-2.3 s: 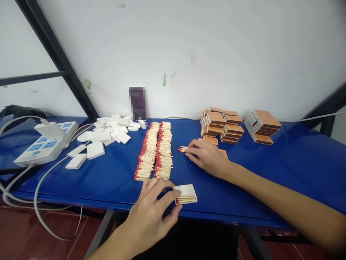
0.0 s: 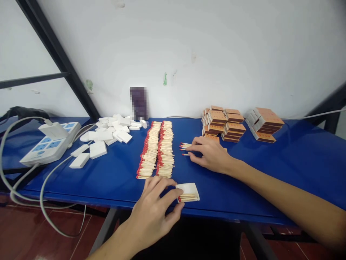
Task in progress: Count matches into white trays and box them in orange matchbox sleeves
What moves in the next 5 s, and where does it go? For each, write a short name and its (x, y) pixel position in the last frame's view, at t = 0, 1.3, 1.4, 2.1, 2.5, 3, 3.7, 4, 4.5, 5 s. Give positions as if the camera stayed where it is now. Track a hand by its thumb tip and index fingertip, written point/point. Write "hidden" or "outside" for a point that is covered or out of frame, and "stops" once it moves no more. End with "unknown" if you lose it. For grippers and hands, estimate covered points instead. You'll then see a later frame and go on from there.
right hand: (190, 153)/(187, 153) (191, 152)/(185, 149) (191, 153)/(184, 150) (192, 149)/(186, 147) (192, 150)/(188, 150) (191, 149)/(187, 149) (192, 147)/(187, 147) (189, 147)/(184, 146) (187, 149)/(183, 150) (188, 148)/(188, 152)

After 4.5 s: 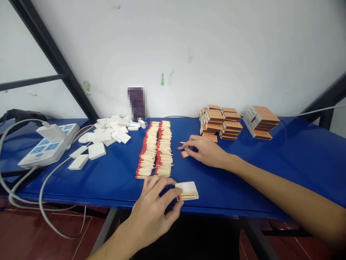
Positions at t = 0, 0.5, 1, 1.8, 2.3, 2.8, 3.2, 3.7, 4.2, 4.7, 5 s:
small bunch of red-tipped matches: (186, 153) (186, 153) (185, 155) (181, 167) (182, 167) (184, 164) (180, 173) (179, 187) (180, 191) stops
left hand: (179, 197)/(184, 194) (179, 197)/(185, 193) (178, 198)/(185, 186) (178, 199)/(185, 188) (177, 199)/(185, 190) (177, 197)/(183, 185) (174, 194)/(177, 173) (177, 196)/(182, 185) (177, 197)/(182, 187) (177, 197)/(180, 177) (179, 198)/(183, 186)
right hand: (186, 148)/(182, 149) (186, 147)/(186, 151) (187, 155)/(189, 155) (186, 166)/(188, 168) (186, 165)/(185, 169) (192, 163)/(190, 164) (187, 172)/(190, 178) (187, 186)/(184, 188) (190, 167)/(194, 171) (189, 182)/(191, 183) (184, 191)/(186, 192)

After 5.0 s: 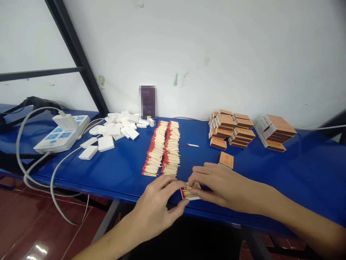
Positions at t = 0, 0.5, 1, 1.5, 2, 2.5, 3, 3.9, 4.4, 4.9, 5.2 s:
white matchbox tray: (191, 191) (193, 192) (193, 192) (196, 191) (195, 191) (195, 191) (195, 191) (195, 191) (199, 177) (194, 164) (195, 164)
single red-tipped match: (193, 145) (193, 145) (193, 145) (193, 145) (192, 164) (189, 171) (190, 170) (184, 179) stops
left hand: (185, 198)/(190, 187) (185, 200)/(192, 187) (185, 201)/(191, 187) (189, 197)/(190, 185) (161, 181)/(166, 180) (163, 179)/(167, 178) (163, 180)/(167, 182) (168, 187)/(166, 194) (161, 186)/(151, 195) (162, 180)/(149, 191) (167, 200)/(171, 200)
right hand: (191, 192)/(192, 193) (196, 192)/(198, 198) (195, 192)/(197, 199) (198, 148)/(195, 147) (198, 163)/(201, 168) (194, 169)/(196, 174) (196, 170)/(198, 174) (187, 177)/(189, 179) (200, 184)/(199, 176) (191, 176)/(188, 176) (190, 174)/(190, 179)

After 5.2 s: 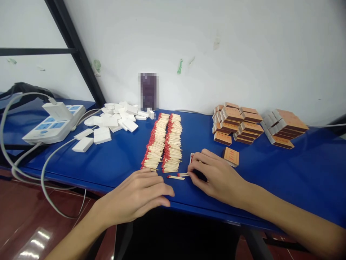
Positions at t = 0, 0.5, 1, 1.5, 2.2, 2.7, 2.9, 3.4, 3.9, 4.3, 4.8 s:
small bunch of red-tipped matches: (176, 177) (176, 179) (178, 178) (181, 177) (184, 176) (186, 173) (186, 172) (188, 172) (186, 170) (186, 172) (186, 176)
left hand: (168, 198)/(172, 197) (158, 183)/(166, 187) (162, 182)/(168, 175) (162, 185)/(174, 179) (162, 180)/(171, 171) (162, 181)/(171, 172) (162, 182)/(170, 176) (162, 182)/(170, 175) (165, 183)/(168, 180) (167, 181)/(167, 178) (183, 179)/(178, 180)
right hand: (192, 170)/(192, 175) (184, 181)/(183, 185) (187, 180)/(185, 183) (188, 179)/(188, 181) (188, 177)/(186, 180) (191, 173)/(190, 177) (192, 172)/(191, 177) (193, 173)/(189, 175) (191, 171)/(190, 176) (191, 172)/(190, 176) (191, 176)/(189, 180)

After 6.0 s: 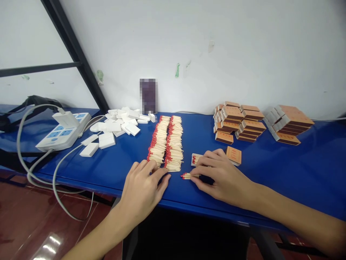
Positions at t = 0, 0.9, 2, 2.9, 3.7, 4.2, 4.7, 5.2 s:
small bunch of red-tipped matches: (187, 176) (188, 173) (190, 180) (192, 181) (194, 182) (200, 180) (206, 177) (208, 156)
left hand: (167, 173)/(168, 172) (167, 177)/(169, 181) (183, 180)/(183, 182) (183, 190)/(187, 181) (194, 184)/(190, 183) (195, 180)/(190, 184) (198, 181)/(193, 183) (198, 159)/(194, 162)
right hand: (192, 175)/(193, 180) (193, 172)/(194, 178) (193, 182)/(194, 184) (197, 183)/(192, 184) (201, 181)/(196, 182) (205, 182)/(201, 183) (209, 180)/(207, 187) (207, 159)/(207, 164)

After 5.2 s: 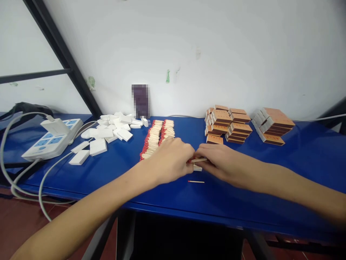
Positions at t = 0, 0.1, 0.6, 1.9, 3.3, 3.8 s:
white matchbox tray: (193, 165) (193, 165) (193, 165) (194, 167) (172, 198) (159, 199)
small bunch of red-tipped matches: (197, 160) (197, 159) (191, 163) (193, 165) (172, 197) (158, 199)
left hand: (188, 164)/(185, 167) (189, 160)/(185, 163) (186, 167)/(185, 163) (191, 170)/(194, 166) (164, 206)/(168, 201) (153, 210)/(158, 193)
right hand: (197, 164)/(197, 169) (195, 160)/(195, 164) (197, 161)/(197, 166) (203, 165)/(198, 170) (181, 205)/(178, 194) (169, 178)/(169, 184)

